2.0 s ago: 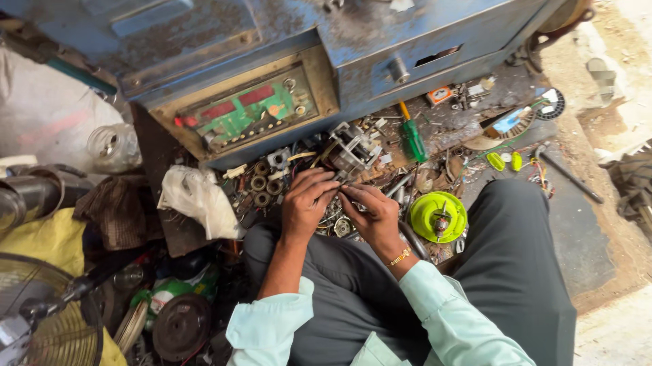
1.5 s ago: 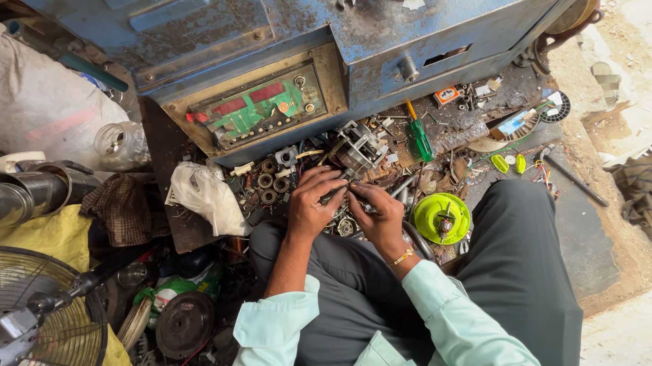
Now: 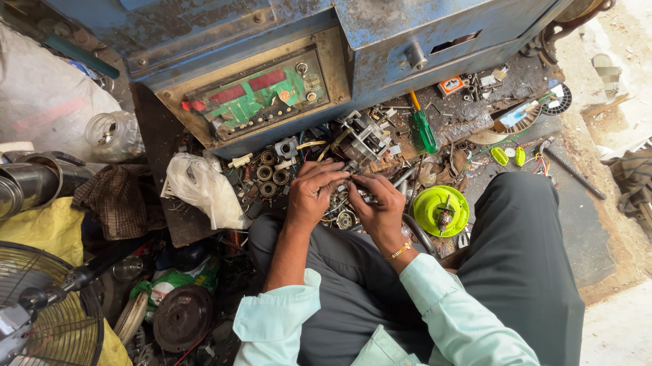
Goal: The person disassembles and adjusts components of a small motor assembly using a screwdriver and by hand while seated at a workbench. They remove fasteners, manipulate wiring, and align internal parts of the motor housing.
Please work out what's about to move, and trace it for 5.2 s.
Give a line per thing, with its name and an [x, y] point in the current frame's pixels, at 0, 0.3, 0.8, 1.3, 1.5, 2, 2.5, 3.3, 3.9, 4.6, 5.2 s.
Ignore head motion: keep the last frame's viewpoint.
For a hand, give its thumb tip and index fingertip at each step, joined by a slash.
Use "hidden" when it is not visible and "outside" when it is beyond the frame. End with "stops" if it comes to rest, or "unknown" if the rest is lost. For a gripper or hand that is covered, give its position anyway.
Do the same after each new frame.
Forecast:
left hand: [343, 180]/[346, 170] [343, 178]/[346, 170] [346, 181]/[347, 170] [346, 179]/[346, 170] [346, 180]/[346, 171] [345, 176]/[330, 145] [346, 175]/[332, 148] [347, 175]/[331, 145] [347, 175]/[332, 153] [340, 163]/[333, 153] [336, 161]/[333, 154]
right hand: [350, 187]/[356, 177] [350, 185]/[358, 180] [351, 186]/[358, 178] [353, 186]/[357, 174] [353, 185]/[357, 173] [352, 184]/[356, 173] [353, 183]/[357, 173] [353, 182]/[357, 173] [351, 182]/[360, 165] [371, 171]/[395, 145] [351, 183]/[369, 148]

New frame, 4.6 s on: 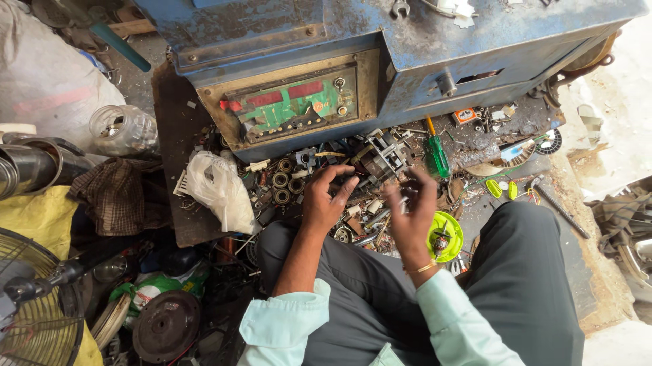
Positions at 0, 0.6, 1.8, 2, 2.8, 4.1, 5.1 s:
left hand: [356, 179]/[350, 168] [352, 176]/[350, 170] [356, 182]/[351, 168] [356, 181]/[351, 168] [360, 180]/[355, 166] [357, 177]/[347, 156] [349, 180]/[341, 163]
right hand: [386, 188]/[410, 167] [364, 199]/[387, 167] [365, 201]/[386, 169] [366, 200]/[387, 168] [366, 200]/[388, 168] [366, 200]/[388, 167] [365, 183]/[380, 161]

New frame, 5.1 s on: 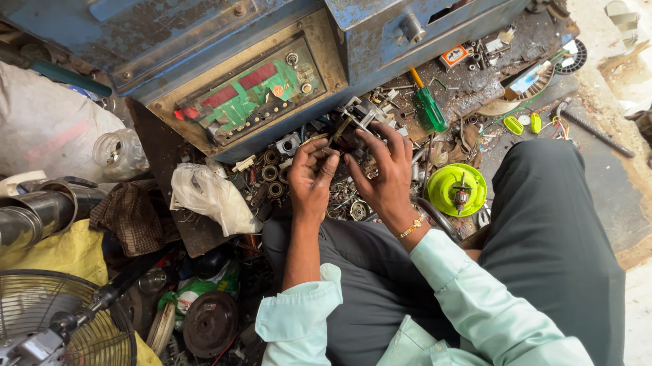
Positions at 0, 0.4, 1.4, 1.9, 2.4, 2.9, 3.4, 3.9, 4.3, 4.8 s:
left hand: [335, 157]/[325, 141] [331, 153]/[325, 148] [320, 153]/[309, 143] [326, 151]/[325, 147] [341, 151]/[334, 134] [343, 151]/[335, 138] [340, 149]/[330, 139] [337, 147]/[332, 140] [334, 152]/[338, 139] [333, 149]/[325, 132]
right hand: [350, 158]/[361, 131] [344, 161]/[346, 145] [344, 165]/[352, 148] [344, 163]/[347, 148] [346, 162]/[350, 150] [347, 154]/[354, 144] [347, 156]/[353, 146] [346, 158]/[350, 144] [348, 154]/[347, 142] [342, 150]/[342, 137]

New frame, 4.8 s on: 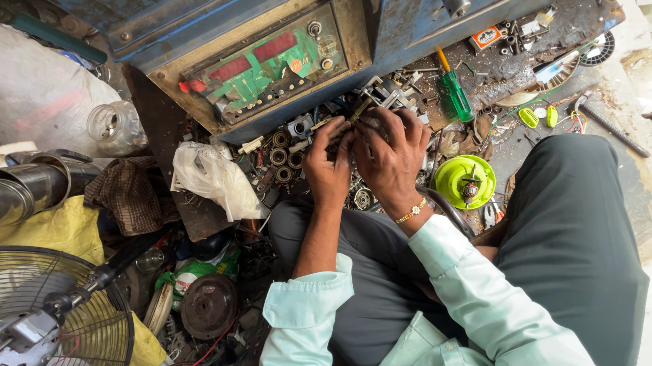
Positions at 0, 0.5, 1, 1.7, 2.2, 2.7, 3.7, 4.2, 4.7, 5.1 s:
left hand: [348, 135]/[341, 116] [353, 135]/[348, 115] [351, 138]/[349, 117] [360, 131]/[352, 121] [366, 135]/[356, 118] [361, 131]/[355, 120] [354, 134]/[354, 123] [353, 133]/[348, 121] stops
right hand: [359, 136]/[360, 121] [359, 137]/[362, 125] [358, 135]/[360, 123] [369, 141]/[375, 133] [390, 142]/[383, 129] [387, 139]/[384, 129] [388, 138]/[386, 133] stops

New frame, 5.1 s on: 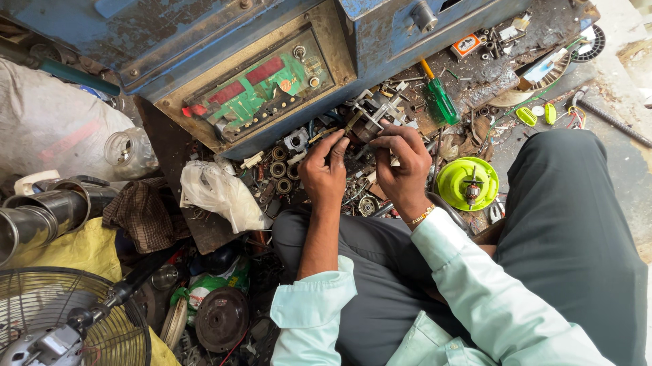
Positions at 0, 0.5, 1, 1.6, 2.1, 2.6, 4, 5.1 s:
left hand: [346, 138]/[340, 130] [346, 142]/[338, 133] [346, 142]/[342, 135] [350, 147]/[346, 139] [344, 141]/[338, 133] [339, 140]/[337, 135] [363, 170]/[360, 159] [363, 168]/[360, 158]
right hand: [381, 146]/[376, 143] [381, 146]/[376, 145] [381, 147]/[377, 145] [380, 147]/[377, 145] [381, 146]/[376, 145] [381, 148]/[376, 145] [372, 175]/[377, 166] [372, 174]/[374, 163]

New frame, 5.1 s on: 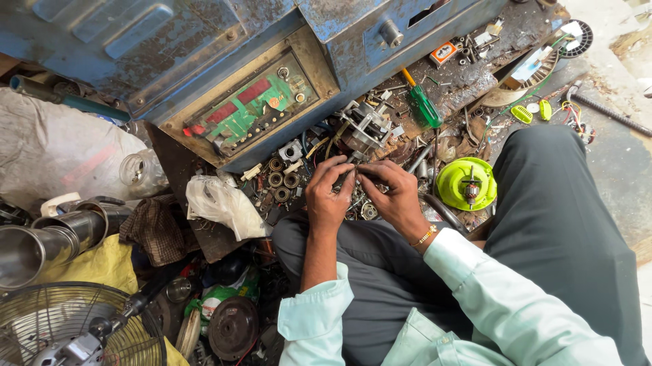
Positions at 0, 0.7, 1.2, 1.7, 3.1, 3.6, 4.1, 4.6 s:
right hand: [361, 178]/[362, 168] [374, 171]/[370, 158] [362, 177]/[365, 157] [367, 175]/[367, 162] [367, 183]/[367, 167] stops

